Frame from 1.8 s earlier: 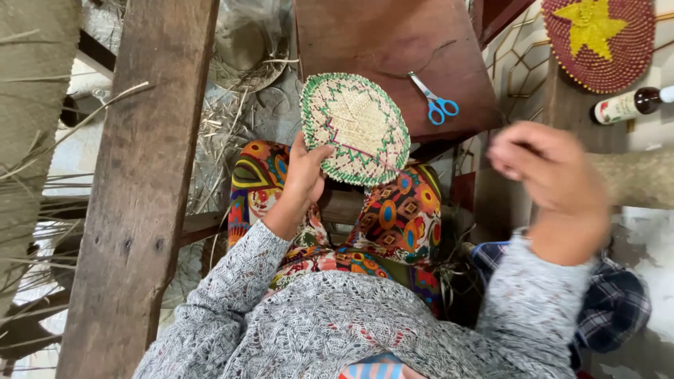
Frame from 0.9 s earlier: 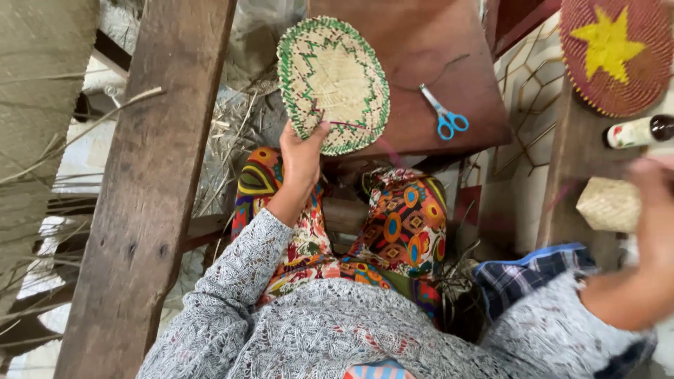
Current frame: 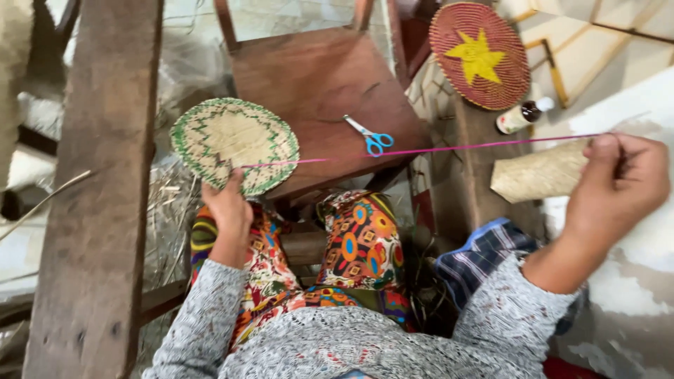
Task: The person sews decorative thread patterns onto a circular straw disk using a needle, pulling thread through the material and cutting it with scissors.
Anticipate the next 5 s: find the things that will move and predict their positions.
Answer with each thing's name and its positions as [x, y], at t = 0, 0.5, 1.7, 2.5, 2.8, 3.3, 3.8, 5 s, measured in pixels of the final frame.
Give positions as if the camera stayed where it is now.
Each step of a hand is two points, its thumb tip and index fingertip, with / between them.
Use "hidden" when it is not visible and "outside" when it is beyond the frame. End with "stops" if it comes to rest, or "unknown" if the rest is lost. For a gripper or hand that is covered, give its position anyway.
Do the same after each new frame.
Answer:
round straw disk with green trim: [235, 145] [239, 150] [328, 151] [328, 151] [328, 151] [328, 151] [322, 169] [327, 171]
magenta thread: [421, 151] [410, 131] [361, 189] [369, 194] [356, 186] [337, 200] [328, 203] [331, 179]
left hand: [240, 169]/[217, 167] [213, 176]/[232, 175] [334, 173]/[349, 169] [366, 171]/[360, 176] [350, 161]/[349, 169] [343, 171]/[345, 163] [322, 143]/[325, 146] [299, 150]/[303, 152]
right hand: [609, 140]/[603, 147] [566, 160]/[560, 161] [338, 218]/[337, 206] [357, 194]/[371, 194] [349, 200]/[353, 193] [355, 186]/[357, 203] [343, 178]/[359, 153] [362, 205]/[366, 205]

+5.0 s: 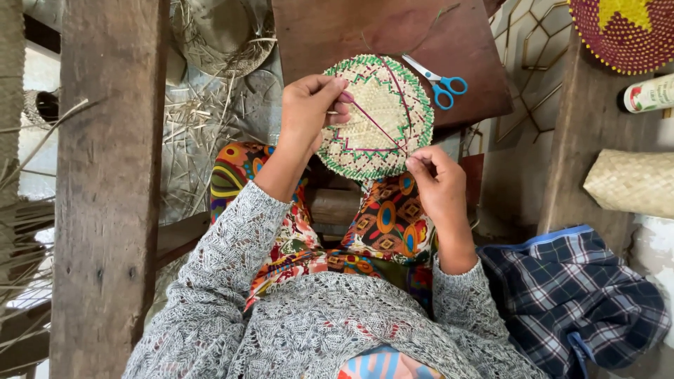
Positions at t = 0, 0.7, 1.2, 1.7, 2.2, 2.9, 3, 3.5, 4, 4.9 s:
round straw disk with green trim: [374, 117] [374, 117] [374, 117] [374, 117] [366, 113] [367, 126] [367, 132] [364, 130] [365, 125] [371, 130]
magenta thread: [375, 123] [370, 120] [395, 129] [358, 181] [381, 98] [466, 179] [459, 182] [454, 193] [463, 185] [478, 176]
thin metal needle: [405, 153] [386, 155] [392, 160] hidden hidden [376, 138] [375, 138] [375, 141] [376, 140] [380, 139]
left hand: [341, 81]/[345, 84] [378, 159]/[380, 149] [361, 158]/[358, 160] [403, 129]/[391, 91] [346, 174]/[335, 163] [345, 162]/[343, 157] [344, 160]/[343, 157] [338, 149]/[337, 145] [344, 147]/[340, 152] [344, 148]/[340, 153]
right hand: [405, 160]/[410, 161] [387, 163]/[387, 165] [395, 174]/[389, 180] [356, 193]/[356, 202] [374, 139]/[372, 141] [396, 117]/[404, 114] [392, 121]/[402, 119] [394, 125]/[406, 124] [402, 124]/[410, 123] [404, 117]/[410, 117]

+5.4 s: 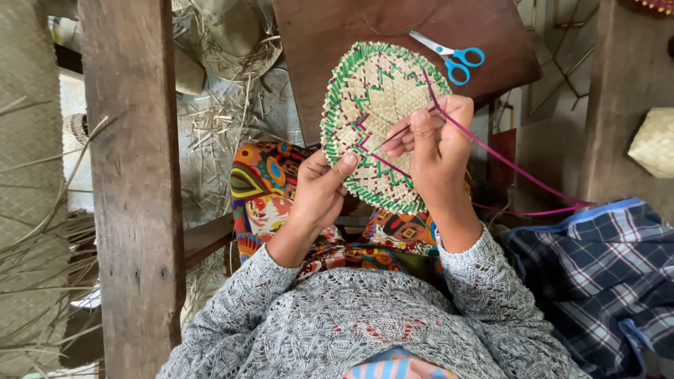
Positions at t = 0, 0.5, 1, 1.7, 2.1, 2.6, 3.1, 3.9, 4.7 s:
round straw disk with green trim: [384, 124] [388, 129] [389, 132] [381, 134] [385, 137] [384, 139] [380, 158] [381, 156] [382, 151]
magenta thread: [510, 164] [497, 180] [514, 158] [468, 193] [494, 171] [491, 178] [487, 120] [478, 145] [467, 159]
thin metal needle: [394, 137] [390, 142] [397, 139] [387, 143] [391, 144] [391, 145] [390, 149] [384, 151] [379, 154]
left hand: [360, 147]/[355, 153] [361, 150]/[358, 149] [360, 155]/[359, 148] [366, 158]/[360, 144] [368, 162]/[358, 147] [370, 163]/[360, 151] [370, 166]/[361, 154] [353, 154]/[352, 151] [354, 154]/[352, 152]
right hand: [423, 111]/[425, 112] [413, 117]/[423, 116] [424, 112]/[430, 110] [408, 124]/[419, 124] [411, 121]/[416, 121] [414, 123]/[420, 120] [398, 123]/[406, 119] [398, 126]/[406, 124] [392, 133]/[402, 134]

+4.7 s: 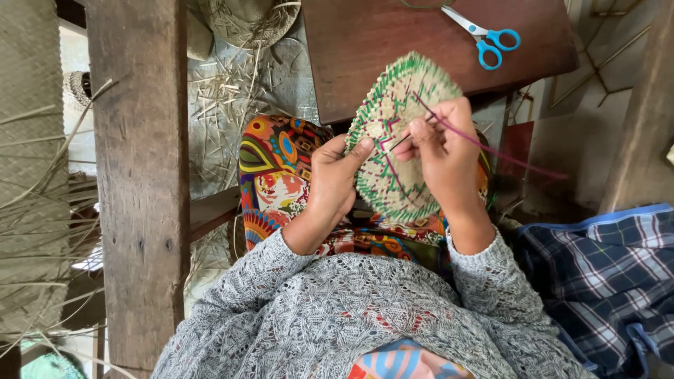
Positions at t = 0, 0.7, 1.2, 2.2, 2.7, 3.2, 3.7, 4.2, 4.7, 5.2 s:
round straw disk with green trim: [402, 138] [410, 136] [412, 137] [415, 137] [415, 138] [424, 142] [429, 145] [432, 145] [425, 142] [418, 142]
magenta thread: [498, 155] [507, 128] [510, 125] [509, 114] [506, 111] [486, 113] [487, 106] [435, 116] [443, 104] [453, 87]
thin metal needle: [401, 141] [413, 137] [416, 135] [417, 132] [416, 135] [414, 137] [417, 146] [417, 146] [412, 138] [408, 137]
left hand: [372, 139]/[370, 137] [391, 155]/[381, 140] [387, 158]/[379, 144] [391, 158]/[384, 143] [392, 159]/[385, 145] [401, 158]/[399, 162] [408, 160]/[405, 165] [407, 160]/[406, 164] [396, 157]/[385, 181] [393, 153]/[381, 182]
right hand: [418, 119]/[428, 121] [431, 112]/[444, 108] [432, 109]/[446, 107] [429, 106]/[439, 106] [424, 111]/[432, 108] [418, 117]/[422, 117] [417, 134]/[419, 126] [426, 134]/[432, 122] [417, 118]/[419, 117] [412, 120]/[424, 100]

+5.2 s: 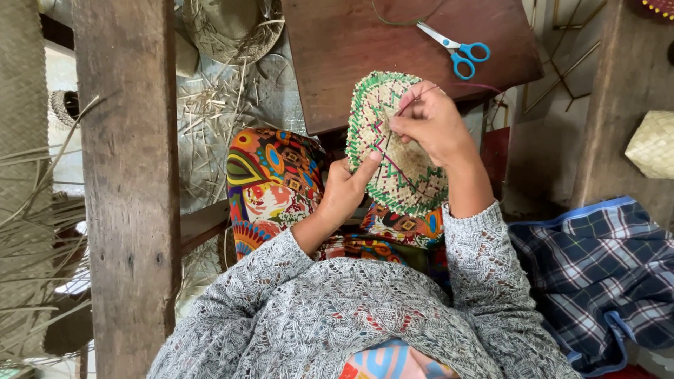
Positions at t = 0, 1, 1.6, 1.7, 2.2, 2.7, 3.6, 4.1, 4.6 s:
round straw disk with green trim: [397, 143] [371, 89] [366, 96] [367, 98] [368, 89] [389, 102] [417, 90] [412, 96] [420, 109]
magenta thread: [427, 92] [359, 61] [347, 94] [346, 94] [309, 219] [324, 195] [400, 149] [388, 155] [379, 180]
left hand: [375, 155]/[364, 183] [340, 121]/[351, 130] [342, 127]/[347, 140] [341, 124]/[348, 136] [333, 101]/[332, 117] [357, 104]/[352, 100] [391, 140]/[382, 126] [385, 137]/[372, 128] [390, 140]/[375, 131]
right hand: [391, 124]/[401, 105] [353, 209]/[363, 210] [357, 168]/[369, 166] [358, 171]/[370, 175] outside [292, 363]/[286, 361] [385, 171]/[398, 171] [389, 175]/[395, 176] [370, 211]/[381, 212]

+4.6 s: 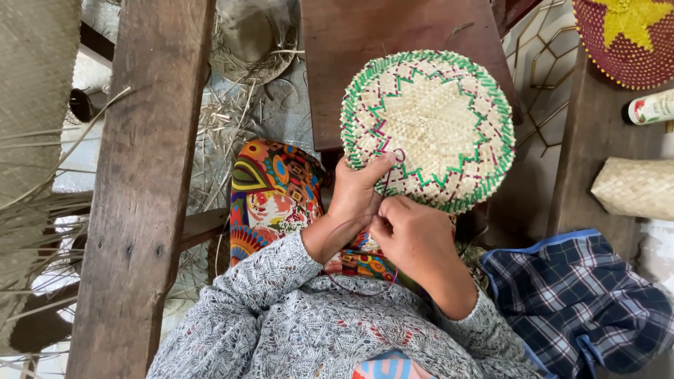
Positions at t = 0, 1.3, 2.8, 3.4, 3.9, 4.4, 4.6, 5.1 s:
round straw disk with green trim: [427, 130] [447, 144] [431, 145] [423, 147] [387, 154] [387, 140] [387, 136] [385, 169]
magenta thread: [385, 189] [319, 265] [321, 274] [324, 231] [408, 175] [379, 206] [338, 170] [340, 134]
thin metal needle: hidden hidden hidden hidden [409, 167] [405, 151] [409, 138] hidden
left hand: [398, 154]/[385, 146] [412, 173]/[396, 151] [401, 163]/[386, 144] [390, 172]/[379, 153] [354, 157]/[349, 140] [331, 130]/[341, 125] [329, 154]/[348, 121] [368, 151]/[363, 115]
right hand: [375, 218]/[385, 219] [360, 236]/[374, 246] [355, 235]/[369, 242] [344, 242]/[359, 243] [411, 196]/[409, 190] [410, 164]/[410, 165] [412, 153]/[411, 153] [427, 118]/[430, 117]

